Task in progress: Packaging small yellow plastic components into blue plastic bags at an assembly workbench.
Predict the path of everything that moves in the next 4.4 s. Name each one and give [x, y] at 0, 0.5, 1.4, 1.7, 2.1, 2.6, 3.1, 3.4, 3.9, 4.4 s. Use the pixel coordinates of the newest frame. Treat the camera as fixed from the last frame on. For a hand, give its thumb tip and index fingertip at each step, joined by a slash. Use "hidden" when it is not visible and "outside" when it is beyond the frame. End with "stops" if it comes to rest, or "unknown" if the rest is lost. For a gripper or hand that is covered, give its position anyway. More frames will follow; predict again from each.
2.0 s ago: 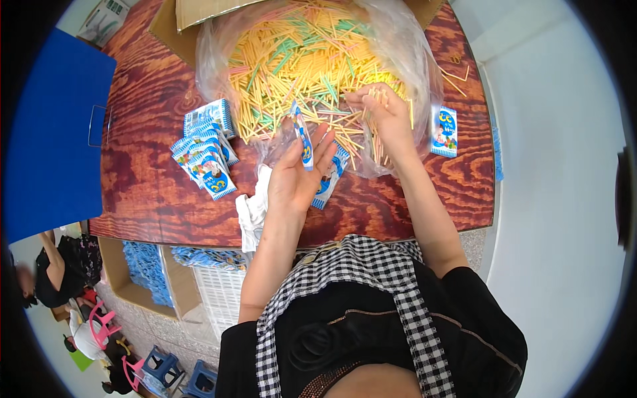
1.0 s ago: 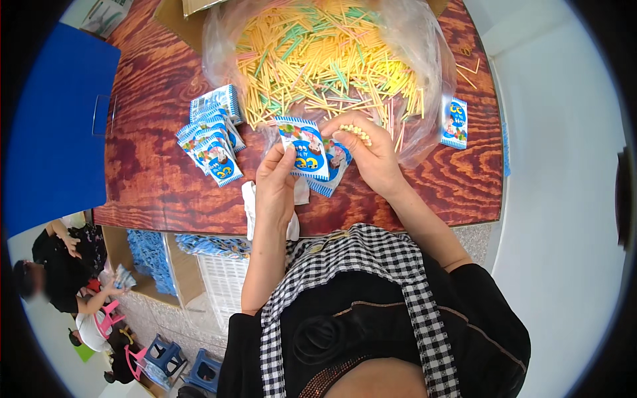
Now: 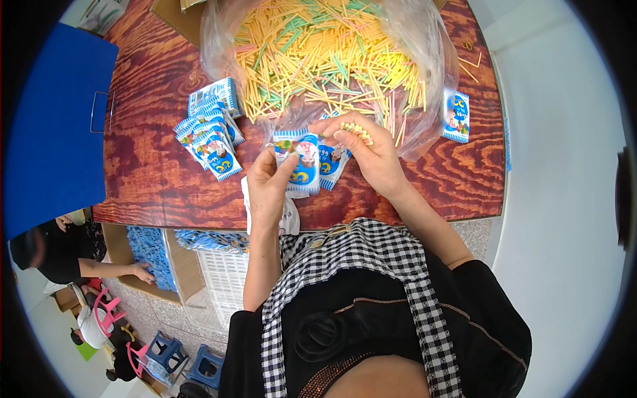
blue printed plastic bag: [298, 161] [286, 160] [281, 159] [279, 153] [315, 158] [333, 158] [318, 161] [333, 161] [327, 163] [333, 165]
bunch of yellow sticks: [356, 132] [357, 134] [356, 138] [357, 136] [374, 116] [361, 109] [368, 112] [339, 105] [344, 106] [348, 113]
left hand: [296, 155]/[296, 151] [281, 156]/[286, 155] [276, 160]/[278, 158] [275, 161]/[278, 155] [307, 168]/[306, 157] [323, 170]/[321, 163] [309, 165]/[308, 158] [321, 167]/[318, 161] [321, 167]/[317, 159] [324, 171]/[321, 164]
right hand: [338, 131]/[326, 131] [339, 133]/[325, 131] [338, 135]/[324, 132] [339, 135]/[326, 132] [359, 114]/[344, 118] [361, 89]/[343, 101] [363, 94]/[346, 107] [335, 86]/[320, 104] [338, 85]/[324, 104] [350, 89]/[335, 104]

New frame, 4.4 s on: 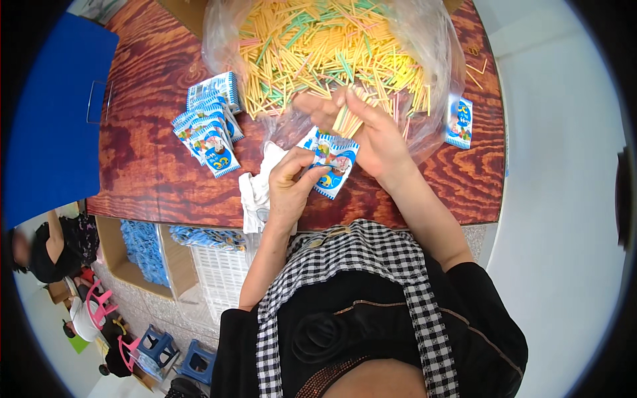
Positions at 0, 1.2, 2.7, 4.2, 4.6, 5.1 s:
blue printed plastic bag: [333, 165] [321, 163] [211, 158] stops
left hand: [325, 170]/[321, 164] [310, 163]/[314, 156] [315, 150]/[311, 144] [322, 155]/[319, 153] stops
right hand: [357, 89]/[341, 104] [329, 158]/[334, 157] [347, 136]/[348, 125] [388, 118]/[400, 112] [400, 110]/[408, 111] [375, 94]/[383, 90]

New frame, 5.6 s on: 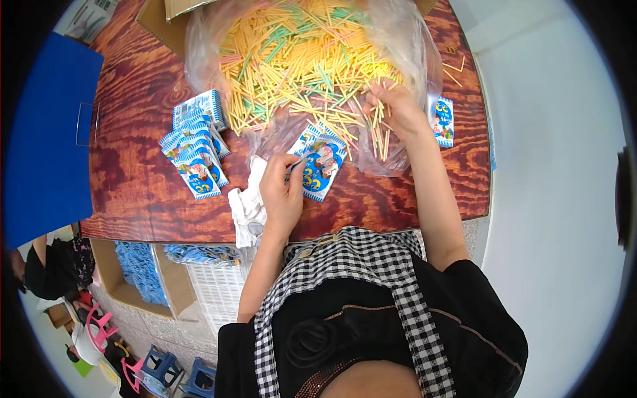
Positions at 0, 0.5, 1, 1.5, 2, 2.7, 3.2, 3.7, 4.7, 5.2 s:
blue printed plastic bag: [303, 159] [293, 143] [309, 126] [318, 133] [302, 136] [298, 154] [316, 164] [318, 168] [317, 174] [326, 171]
bunch of yellow sticks: [379, 107] [375, 104] [361, 107] [359, 114] [357, 122] [351, 113] [348, 109] [365, 106] [333, 135] [336, 142]
left hand: [300, 164]/[296, 162] [279, 152]/[279, 145] [297, 135]/[307, 122] [301, 144]/[307, 128] [292, 146]/[303, 134] [283, 158]/[288, 148] [305, 164]/[306, 163] [310, 164]/[309, 163] [307, 162]/[308, 165] [308, 160]/[316, 158]
right hand: [372, 86]/[371, 91] [377, 74]/[371, 79] [356, 90]/[352, 101] [333, 117]/[329, 117] [342, 113]/[333, 113] [346, 117]/[351, 114] [351, 114]/[355, 111] [356, 105]/[354, 107] [320, 152]/[315, 145] [327, 154]/[323, 159]

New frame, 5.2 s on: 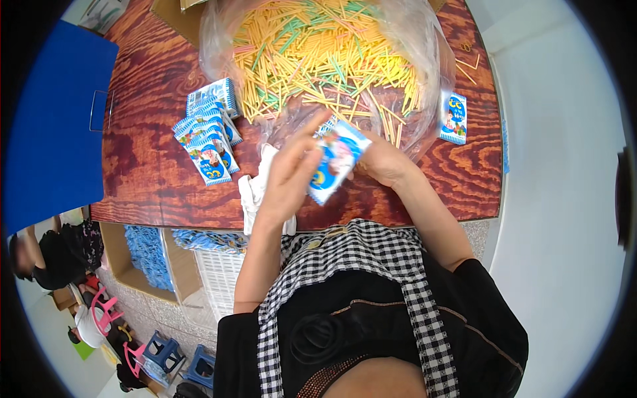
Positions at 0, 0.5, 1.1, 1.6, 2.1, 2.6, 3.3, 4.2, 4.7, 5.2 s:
blue printed plastic bag: [335, 161] [306, 158] [292, 160] [310, 158] [307, 158] [287, 170] [281, 168] [299, 171] [310, 173] [312, 174]
bunch of yellow sticks: [347, 133] [350, 141] [349, 150] [359, 134] [350, 144] [349, 148] [351, 151] stops
left hand: [318, 149]/[326, 148] [296, 158]/[300, 153] [277, 156]/[283, 154] [310, 159]/[330, 151] [304, 159]/[317, 154] [272, 162]/[276, 162] [267, 165]/[272, 163] unknown
right hand: [337, 144]/[333, 150] [336, 145]/[329, 148] [331, 155]/[326, 155] [340, 129]/[333, 130] [330, 141]/[324, 141] [327, 145]/[320, 147] [330, 149]/[323, 150] stops

